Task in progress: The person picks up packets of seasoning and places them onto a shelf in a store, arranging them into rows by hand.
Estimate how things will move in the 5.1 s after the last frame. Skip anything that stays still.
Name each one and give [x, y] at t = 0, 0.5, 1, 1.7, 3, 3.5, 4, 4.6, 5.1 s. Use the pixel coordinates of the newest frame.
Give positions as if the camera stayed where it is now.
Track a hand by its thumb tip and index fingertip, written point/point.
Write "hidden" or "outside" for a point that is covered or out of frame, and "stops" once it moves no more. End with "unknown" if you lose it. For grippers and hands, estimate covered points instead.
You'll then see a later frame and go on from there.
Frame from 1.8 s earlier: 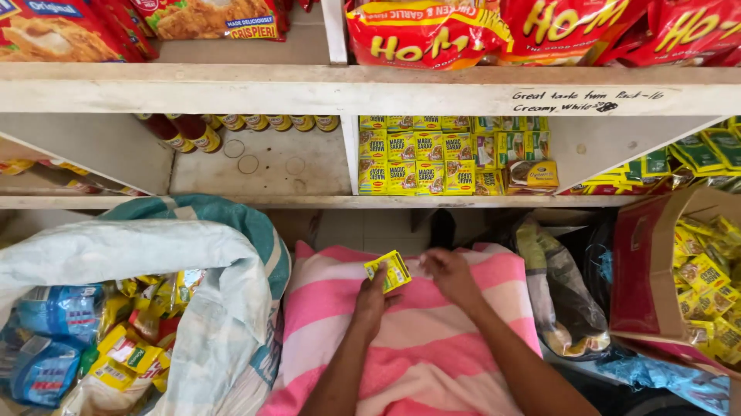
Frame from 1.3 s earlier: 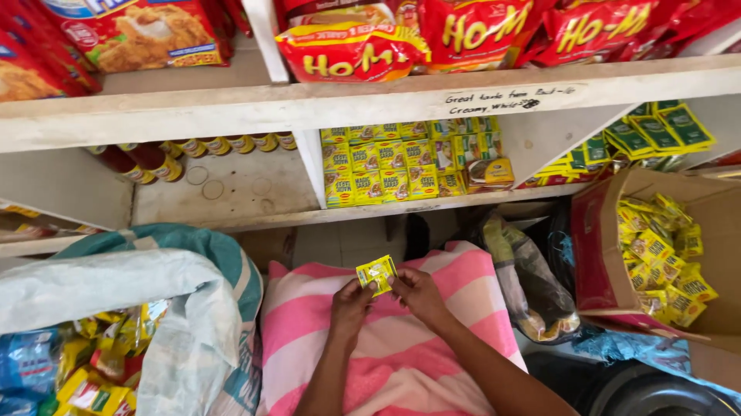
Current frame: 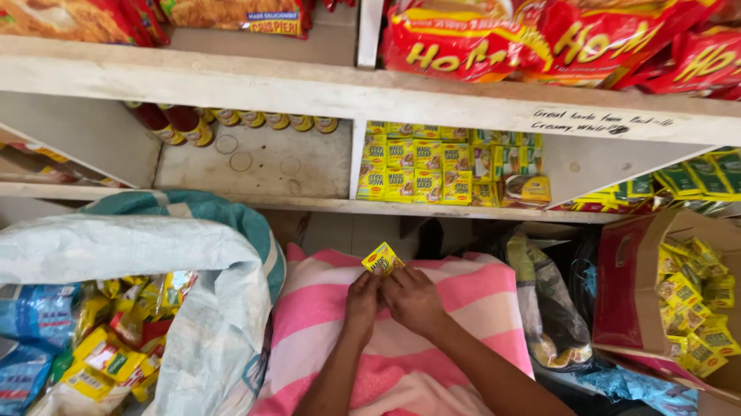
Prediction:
yellow Magic Sarap sachet: [382, 261] [389, 273] [412, 234] [453, 188] stops
yellow Magic Sarap sachet: hidden hidden hidden hidden hidden hidden hidden outside [542, 273]
yellow Magic Sarap sachet: hidden hidden hidden hidden hidden hidden hidden outside [521, 279]
yellow Magic Sarap sachet: hidden hidden hidden hidden hidden hidden hidden [737, 298] [510, 277]
yellow Magic Sarap sachet: hidden hidden hidden hidden hidden hidden hidden [732, 302] [504, 295]
left hand: [377, 273]/[386, 271] [389, 277]/[393, 277] [389, 281]/[389, 277] [391, 281]/[391, 278] [374, 286]/[377, 285] unknown
right hand: [388, 295]/[389, 288] [406, 281]/[409, 273] [431, 244]/[431, 239] [438, 187]/[447, 188] [666, 299]/[688, 293] [650, 328]/[705, 292] [646, 329]/[666, 311] [738, 298]/[740, 309] [527, 284]/[527, 266]

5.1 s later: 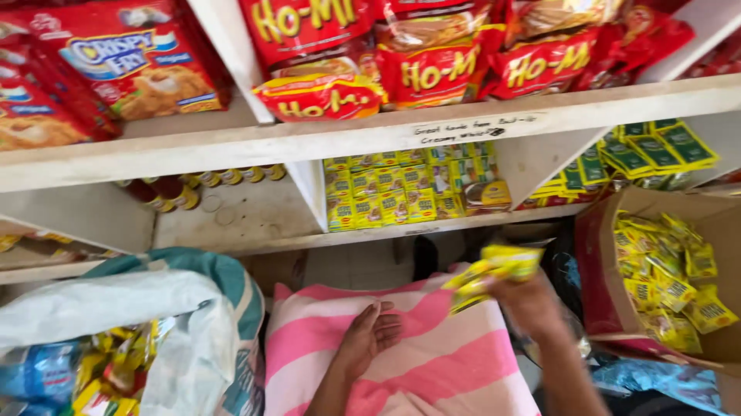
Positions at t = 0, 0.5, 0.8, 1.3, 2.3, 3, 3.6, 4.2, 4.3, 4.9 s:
yellow Magic Sarap sachet: [500, 268] [401, 311] [394, 313] [387, 312] [398, 317] [388, 305] [392, 303] [419, 180] stops
yellow Magic Sarap sachet: [483, 277] [392, 328] [388, 331] [385, 329] [382, 332] [380, 324] [380, 326] [382, 313] stops
yellow Magic Sarap sachet: [472, 277] [385, 320] [379, 320] [377, 316] [369, 311] [365, 306] stops
yellow Magic Sarap sachet: [470, 296] [395, 343] [389, 346] [384, 340] [379, 341] [376, 336] [376, 337] [376, 331] stops
left hand: [373, 305]/[387, 306] [367, 304]/[392, 303] [386, 319]/[395, 315] [381, 313]/[389, 315] [376, 308]/[382, 311] [377, 310]/[380, 306] [378, 309]/[381, 306] [375, 306]/[378, 305] stops
right hand: [488, 281]/[487, 264] [394, 320]/[390, 311] [394, 321]/[394, 323] [395, 321]/[389, 325] [417, 308]/[408, 301] [407, 313]/[407, 310] [412, 306]/[412, 304] [433, 187]/[434, 185] [430, 178]/[430, 178] [428, 177]/[437, 174]

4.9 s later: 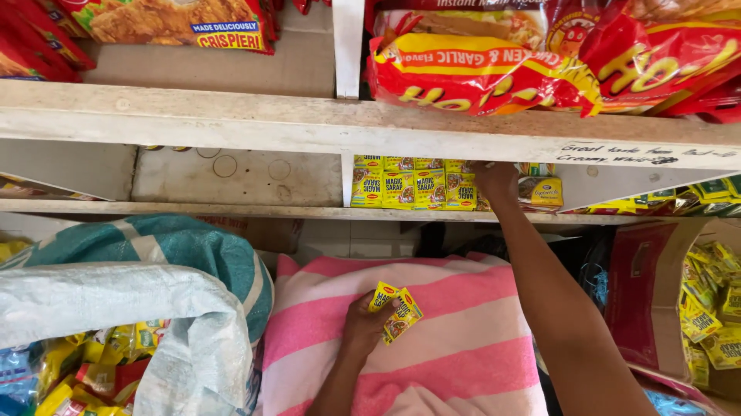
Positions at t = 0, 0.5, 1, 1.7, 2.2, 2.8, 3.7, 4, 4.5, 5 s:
yellow Magic Sarap sachet: [404, 309] [407, 309] [413, 308] [413, 330] [415, 308] [462, 159] hidden hidden hidden hidden
left hand: [397, 301]/[398, 296] [403, 305]/[402, 303] [402, 311]/[402, 306] [407, 313]/[406, 308] [408, 312]/[404, 306] [397, 299]/[396, 298] stops
right hand: [475, 159]/[484, 156] [419, 302]/[418, 302] [429, 308]/[427, 308] [425, 320]/[424, 319] [430, 305]/[429, 306] [465, 168]/[467, 168] [451, 143]/[458, 139] [476, 153]/[479, 148] [458, 169]/[460, 155] [426, 204]/[425, 182]

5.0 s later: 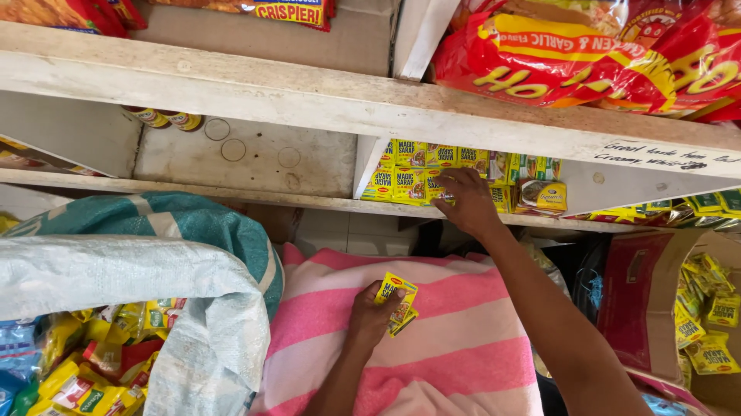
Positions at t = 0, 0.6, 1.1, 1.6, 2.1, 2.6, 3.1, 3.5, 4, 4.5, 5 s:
yellow Magic Sarap sachet: [397, 291] [399, 297] [406, 302] [407, 293] [405, 294] [483, 167] hidden hidden hidden hidden hidden
yellow Magic Sarap sachet: [402, 319] [403, 325] [402, 329] [402, 326] [400, 327] [399, 321] [394, 309] [397, 307] [406, 315] [412, 311] [426, 291]
left hand: [402, 291]/[401, 293] [394, 297]/[400, 292] [402, 300]/[409, 299] [404, 300]/[407, 302] [395, 294]/[403, 302] [389, 286]/[398, 293] [384, 276]/[392, 285] [387, 299]/[393, 280] [406, 312]/[394, 274] [406, 304]/[405, 300] [410, 305]/[406, 289]
right hand: [436, 202]/[437, 180] [426, 263]/[428, 253] [424, 305]/[424, 304] [423, 306]/[422, 304] [421, 305]/[421, 299] [489, 180]/[491, 174] [479, 143]/[478, 144] [491, 153]/[491, 158] [425, 313]/[423, 312] [429, 326]/[429, 322] [446, 311]/[443, 306]

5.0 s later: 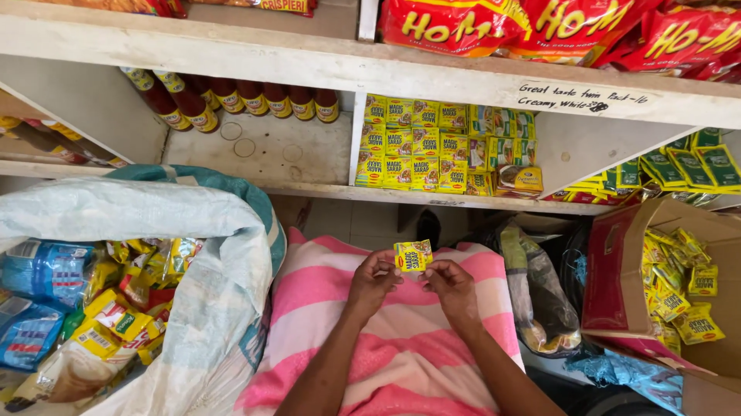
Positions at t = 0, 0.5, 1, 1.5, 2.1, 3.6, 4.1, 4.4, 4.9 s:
yellow Magic Sarap sachet: [412, 257] [399, 267] [395, 271] [442, 147] hidden hidden hidden hidden hidden
joined pair of yellow seasoning sachets: hidden hidden hidden hidden hidden hidden [631, 243] [713, 266] [421, 292]
left hand: [398, 269]/[395, 258] [393, 267]/[394, 256] [399, 274]/[387, 247] [395, 262]/[385, 251] [392, 253]/[386, 246] unknown
right hand: [430, 272]/[427, 268] [425, 272]/[425, 263] [413, 277]/[413, 271] [450, 160]/[452, 157] [433, 130]/[436, 133] [633, 241]/[638, 256] [632, 248]/[645, 242] [724, 271]/[730, 258] [423, 315]/[435, 279]

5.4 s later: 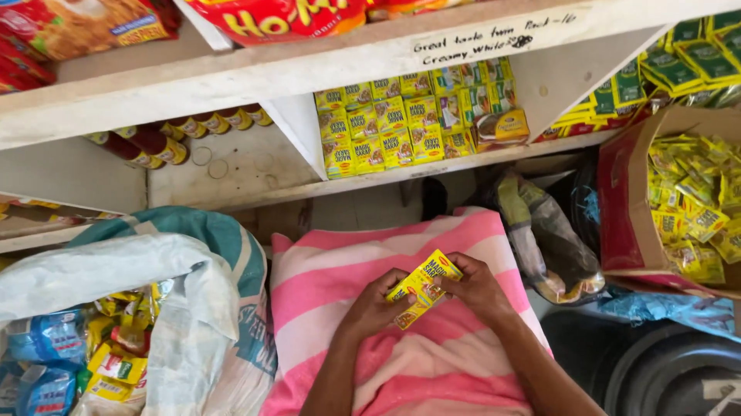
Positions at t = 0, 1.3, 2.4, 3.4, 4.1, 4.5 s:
joined pair of yellow seasoning sachets: [424, 288] [430, 357] [441, 378] stops
left hand: [415, 298]/[416, 286] [423, 351]/[419, 344] [438, 364]/[433, 363] [442, 388]/[437, 379] [440, 401]/[434, 376] [440, 395]/[439, 377]
right hand: [436, 281]/[434, 264] [433, 359]/[454, 354] [442, 372]/[465, 368] [452, 382]/[453, 379] [455, 392]/[465, 384] [451, 388]/[462, 385]

